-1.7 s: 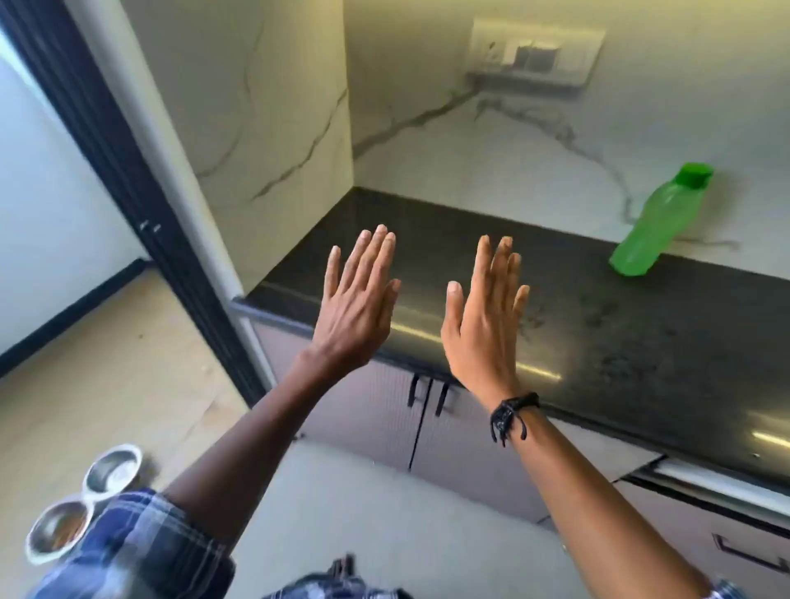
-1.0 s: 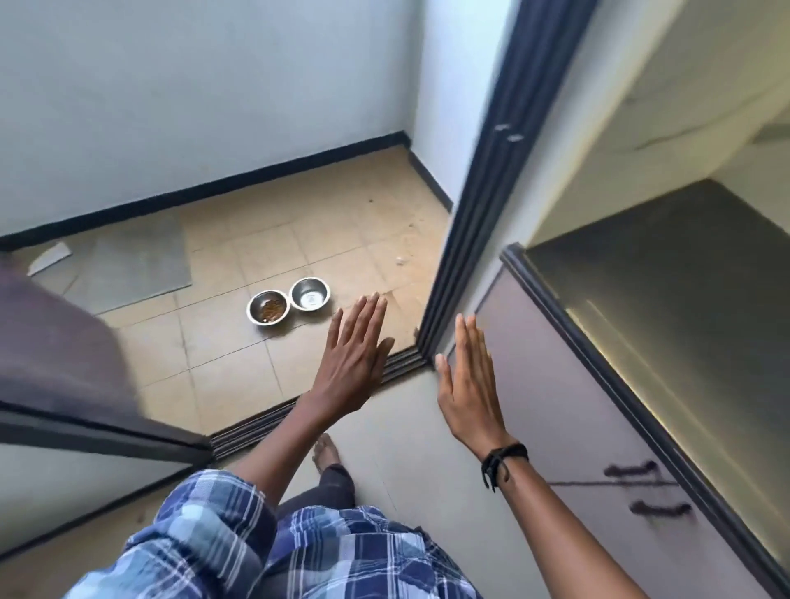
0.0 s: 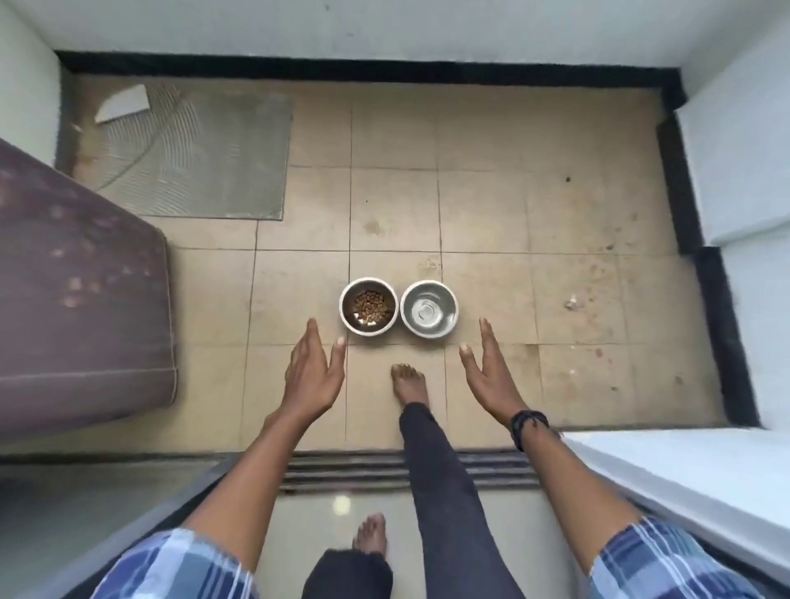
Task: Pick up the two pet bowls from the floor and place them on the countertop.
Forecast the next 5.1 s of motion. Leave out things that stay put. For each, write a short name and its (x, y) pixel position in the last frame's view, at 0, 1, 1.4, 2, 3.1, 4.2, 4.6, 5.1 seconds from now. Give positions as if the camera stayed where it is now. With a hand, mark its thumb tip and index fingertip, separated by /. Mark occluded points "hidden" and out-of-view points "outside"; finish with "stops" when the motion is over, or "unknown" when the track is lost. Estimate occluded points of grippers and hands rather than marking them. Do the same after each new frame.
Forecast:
steel bowl with kibble: (369, 306) (369, 304) (360, 303) (386, 302) hidden hidden hidden hidden
steel water bowl: (430, 309) (428, 304) (428, 304) (564, 341) hidden hidden hidden hidden
left hand: (342, 337)/(310, 316) (368, 326)/(359, 324) (353, 327)/(343, 314) (351, 375)/(340, 329) unknown
right hand: (462, 344)/(482, 317) (437, 328)/(446, 320) (440, 330)/(446, 314) (574, 418)/(593, 371) unknown

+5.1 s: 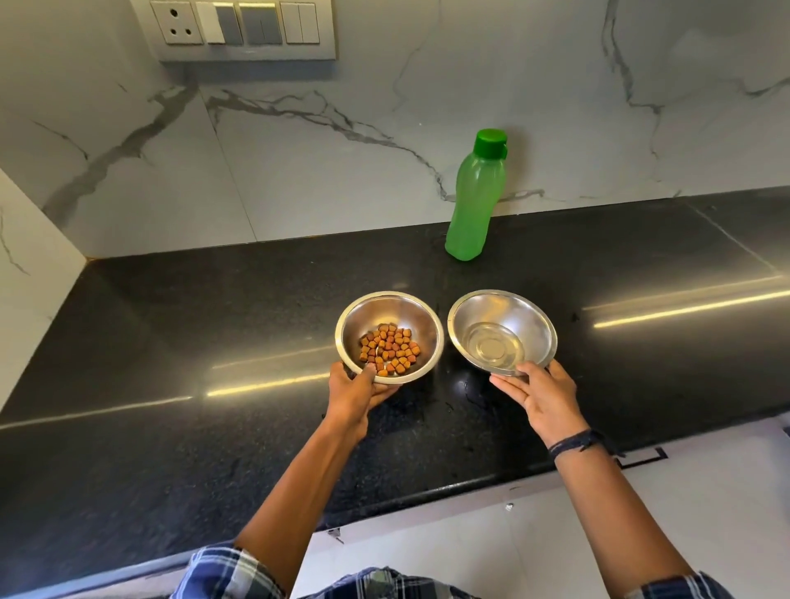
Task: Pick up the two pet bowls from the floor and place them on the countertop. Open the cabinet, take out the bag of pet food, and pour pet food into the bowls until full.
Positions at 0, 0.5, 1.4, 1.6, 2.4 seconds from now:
steel bowl with kibble: (389, 337) (389, 340) (358, 305) hidden hidden
steel water bowl: (501, 332) (499, 338) (502, 306) hidden hidden
left hand: (373, 368)/(362, 357) (367, 363)/(354, 360) outside outside unknown
right hand: (512, 366)/(528, 349) (511, 365)/(535, 363) outside outside unknown

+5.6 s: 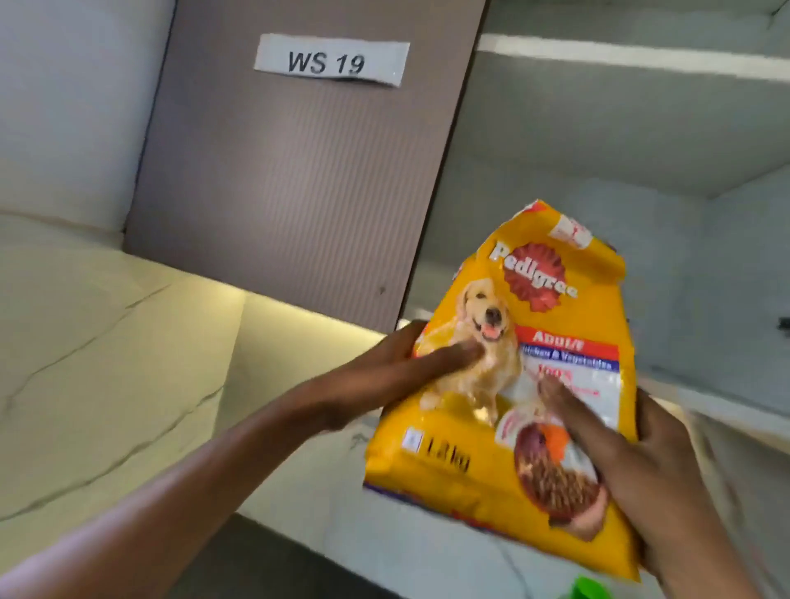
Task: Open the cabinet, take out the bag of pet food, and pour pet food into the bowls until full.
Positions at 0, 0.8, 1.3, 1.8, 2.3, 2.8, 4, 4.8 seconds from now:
yellow Pedigree pet food bag: (518, 389) outside outside outside outside outside outside outside
left hand: (478, 342)/(481, 330) outside outside outside/(162, 597) outside (203, 570)/outside outside outside
right hand: (560, 390)/(562, 362) outside outside outside outside outside/(218, 597) outside outside

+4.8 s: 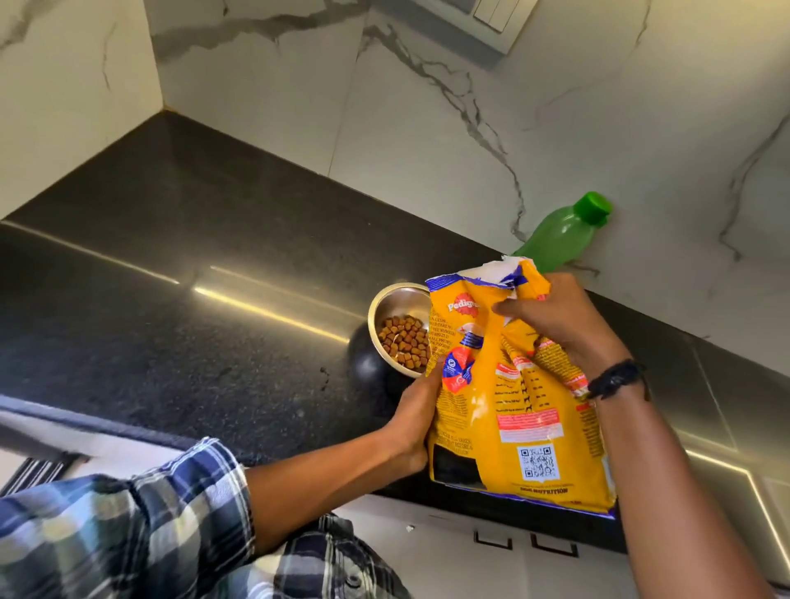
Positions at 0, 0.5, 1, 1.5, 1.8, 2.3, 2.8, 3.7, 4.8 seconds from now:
yellow Pedigree pet food bag: (512, 395) (512, 401) (511, 397) (514, 388) (516, 391) (514, 383) (524, 385) (531, 387) (535, 377)
left hand: (457, 357)/(473, 368) (451, 370)/(493, 393) (469, 365)/(507, 386) (459, 362)/(494, 381) (477, 360)/(505, 381) (461, 362)/(496, 380) (476, 362)/(506, 379) stops
right hand: (490, 309)/(496, 303) (474, 324)/(502, 309) (438, 327)/(468, 316) (455, 319)/(483, 307) (435, 322)/(465, 313) (455, 309)/(483, 299) (451, 325)/(468, 291) (435, 329)/(463, 303) (468, 306)/(487, 286)

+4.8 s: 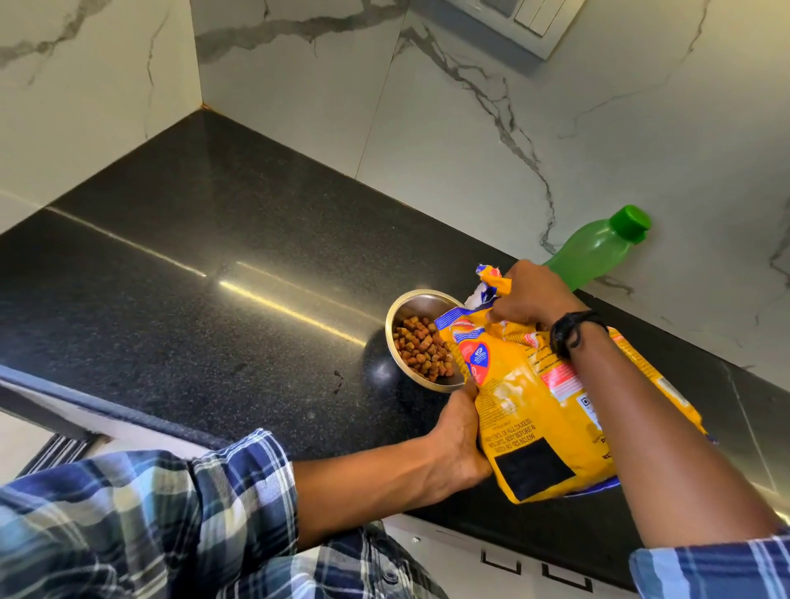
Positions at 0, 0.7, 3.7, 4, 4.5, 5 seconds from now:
yellow Pedigree pet food bag: (558, 398) (559, 404) (569, 410) (579, 402) (559, 393) (570, 390)
left hand: (499, 372)/(530, 396) (518, 366)/(544, 395) (486, 380)/(517, 401) (516, 374)/(547, 406) (513, 348)/(548, 382) (502, 366)/(531, 390)
right hand: (490, 317)/(511, 298) (457, 332)/(495, 314) (465, 329)/(504, 302) (500, 314)/(529, 293) (453, 310)/(497, 285) (499, 300)/(527, 284)

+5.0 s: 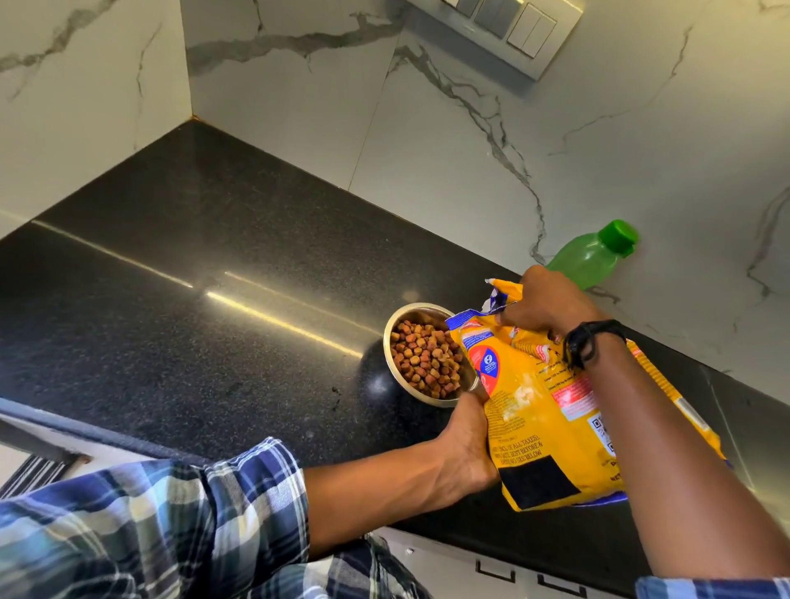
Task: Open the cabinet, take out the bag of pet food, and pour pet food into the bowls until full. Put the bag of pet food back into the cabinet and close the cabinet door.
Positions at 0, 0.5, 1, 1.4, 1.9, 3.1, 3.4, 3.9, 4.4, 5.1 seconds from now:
yellow Pedigree pet food bag: (570, 405) (564, 414) (580, 421) (574, 435) (565, 436) (353, 287) (305, 275) (303, 260) (264, 269) (449, 44)
left hand: (502, 381)/(533, 406) (511, 365)/(555, 402) (514, 380)/(557, 406) (513, 390)/(559, 414) (501, 396)/(543, 421) (304, 210)/(325, 232) (252, 186)/(265, 205) (349, 314)/(262, 225) (272, 288)/(201, 229) outside
right hand: (498, 316)/(525, 300) (469, 331)/(500, 307) (503, 328)/(530, 301) (487, 345)/(518, 320) (485, 344)/(514, 318) (414, 244)/(425, 228) (340, 234)/(350, 227) (283, 353)/(314, 290) (300, 362)/(313, 311) (413, 235)/(549, 102)

